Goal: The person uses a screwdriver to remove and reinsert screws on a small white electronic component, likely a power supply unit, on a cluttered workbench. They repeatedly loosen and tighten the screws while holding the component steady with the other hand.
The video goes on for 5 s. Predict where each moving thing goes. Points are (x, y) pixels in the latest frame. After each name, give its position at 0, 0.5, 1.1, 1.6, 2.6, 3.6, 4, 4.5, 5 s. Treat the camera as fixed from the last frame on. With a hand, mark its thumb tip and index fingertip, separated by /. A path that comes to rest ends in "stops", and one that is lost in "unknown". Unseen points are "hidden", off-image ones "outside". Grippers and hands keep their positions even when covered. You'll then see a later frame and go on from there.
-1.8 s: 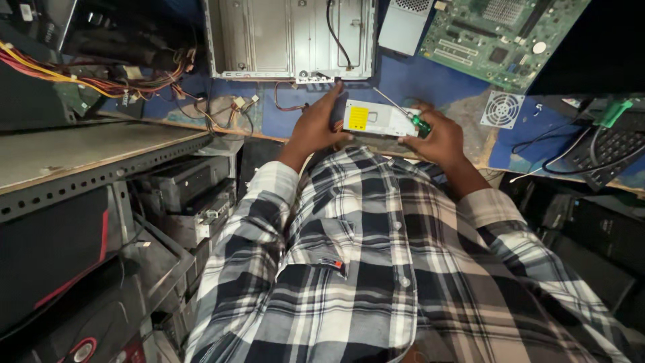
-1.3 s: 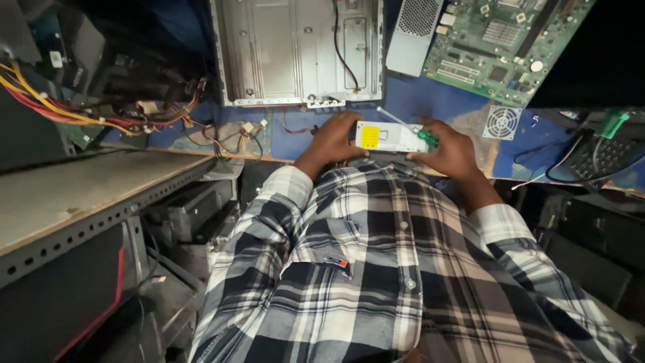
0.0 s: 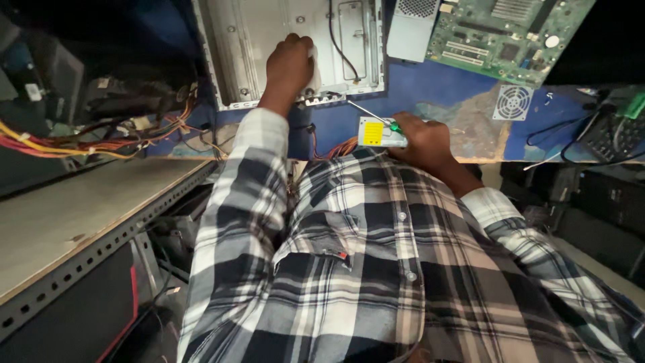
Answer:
green-handled screwdriver: (384, 121) (394, 127) (415, 154) (416, 169) (430, 174) (464, 186) (469, 184) (473, 189) (478, 186)
left hand: (311, 55)/(312, 43) (312, 45)/(313, 42) (350, 133)/(351, 120) (359, 147)/(361, 136) (371, 159)/(373, 149) (406, 170)/(402, 167) (416, 169)/(413, 158) (427, 178)/(429, 161) (400, 173)/(377, 134)
right hand: (390, 148)/(396, 118) (400, 149)/(406, 119) (419, 170)/(423, 149) (418, 184)/(422, 162) (436, 189)/(436, 171) (476, 199)/(469, 184) (480, 198)/(470, 186) (486, 200)/(475, 189) (490, 201)/(480, 188)

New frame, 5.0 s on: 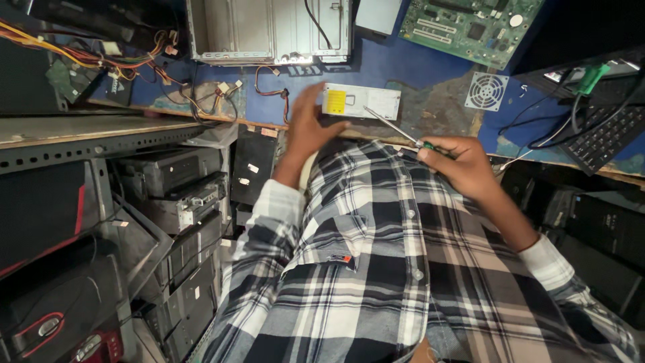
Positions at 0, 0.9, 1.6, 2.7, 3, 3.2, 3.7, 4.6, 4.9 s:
white power supply unit with yellow label: (361, 102) (359, 99) (352, 97) (341, 104) (341, 104) (341, 105) (340, 103) (354, 101) (343, 99)
green-handled screwdriver: (413, 140) (368, 102) (346, 101) (344, 114) (342, 113) (339, 112) (325, 106) (326, 95) (318, 91)
left hand: (347, 129)/(326, 85) (325, 115)/(322, 82) (320, 114)/(316, 79) (313, 122)/(309, 90) (315, 121)/(308, 89) (315, 121)/(307, 90) (313, 122)/(304, 91) (325, 120)/(316, 89) (330, 113)/(326, 79)
right hand: (422, 154)/(418, 144) (367, 112)/(373, 106) (350, 112)/(355, 97) (348, 126)/(354, 112) (345, 124)/(350, 111) (345, 126)/(352, 110) (327, 120)/(346, 112) (330, 102)/(346, 105) (315, 99)/(321, 77)

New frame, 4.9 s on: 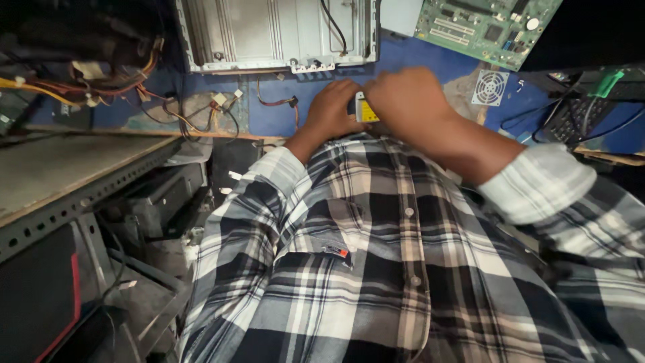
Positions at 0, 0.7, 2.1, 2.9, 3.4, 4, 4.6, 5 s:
green-handled screwdriver: (384, 115) (355, 103) (367, 104) (371, 104) (358, 107) (358, 110) (360, 108) (343, 110)
left hand: (366, 127)/(361, 91) (359, 123)/(353, 92) (356, 130)/(349, 96) stops
right hand: (375, 122)/(382, 98) (367, 123)/(375, 105) (372, 109)/(393, 106) (379, 114)/(386, 89) (367, 115)/(381, 106) (358, 111)/(375, 101) (365, 114)/(377, 103) (365, 117)/(366, 111)

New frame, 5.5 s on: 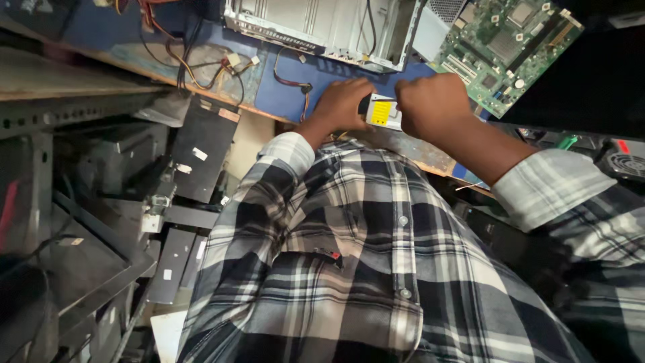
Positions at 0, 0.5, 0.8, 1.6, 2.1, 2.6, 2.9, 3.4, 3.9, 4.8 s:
white power supply unit with yellow label: (387, 113) (415, 113) (434, 114) (420, 115) (422, 115) (420, 114) (418, 114) (417, 115) (413, 116) (410, 117)
green-handled screwdriver: (393, 100) (476, 135) (466, 165) (497, 145) (502, 142) (498, 142) (498, 141) (497, 125) (486, 119) (490, 123)
left hand: (373, 131)/(374, 93) (385, 120)/(388, 86) (432, 128)/(442, 108) (443, 138)/(450, 108) (446, 135)/(451, 109) (444, 134)/(449, 107) (443, 137)/(448, 107) (441, 136)/(448, 108) (438, 137)/(446, 107) (435, 137)/(443, 105)
right hand: (405, 110)/(410, 101) (479, 146)/(482, 143) (467, 171)/(467, 167) (496, 152)/(501, 143) (501, 147)/(504, 139) (496, 147)/(500, 139) (497, 146)/(501, 139) (509, 138)/(502, 134) (497, 129)/(498, 127) (502, 136)/(508, 132)

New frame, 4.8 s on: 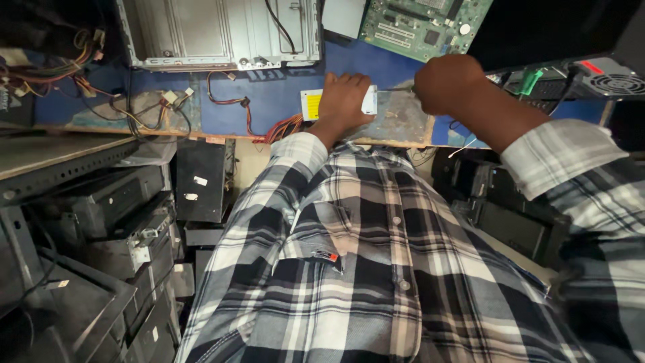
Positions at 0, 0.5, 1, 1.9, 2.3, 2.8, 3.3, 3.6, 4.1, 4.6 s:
green-handled screwdriver: (409, 89) (410, 82) (394, 82) (408, 80) (385, 87) (382, 86) (390, 92) (391, 97) (403, 97) (397, 89)
right hand: (425, 99)/(433, 93) (406, 77)/(409, 87) (412, 82)/(400, 75) (430, 85)/(430, 81) (399, 97)/(399, 83) (403, 92)/(398, 86) (397, 101)/(395, 91) (404, 113)/(397, 101) (410, 104)/(419, 97) (408, 100)/(406, 88)

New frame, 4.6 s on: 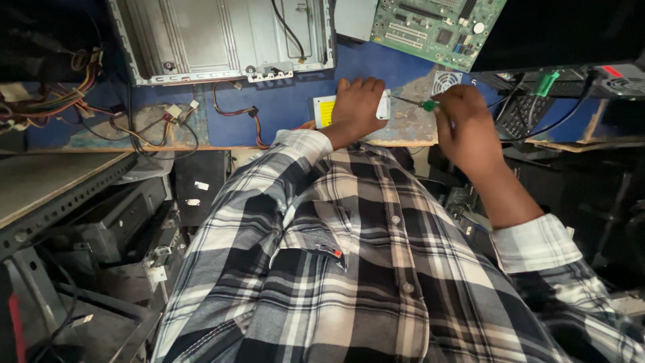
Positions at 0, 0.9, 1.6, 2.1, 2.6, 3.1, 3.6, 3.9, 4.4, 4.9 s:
white power supply unit with yellow label: (352, 108) (352, 107) (352, 107) (353, 107) (353, 107) (353, 106) (352, 109) (347, 113) (350, 111) (369, 117)
green-handled screwdriver: (425, 105) (386, 129) (429, 107) (424, 108) (426, 106) (436, 107) (432, 85) (406, 82) (404, 84) (469, 133)
left hand: (383, 121)/(380, 89) (384, 123)/(383, 86) (382, 121)/(381, 90) (383, 120)/(383, 88) (383, 120)/(383, 87) (385, 123)/(383, 88) (385, 128)/(384, 93) (382, 132)/(378, 94) (387, 137)/(380, 94) (437, 129)/(439, 115)
right hand: (437, 116)/(435, 105) (372, 130)/(363, 137) (432, 115)/(439, 101) (428, 120)/(436, 110) (431, 116)/(439, 110) (446, 114)/(456, 109) (418, 81)/(421, 70) (400, 82)/(398, 69) (400, 84)/(399, 73) (447, 128)/(441, 127)

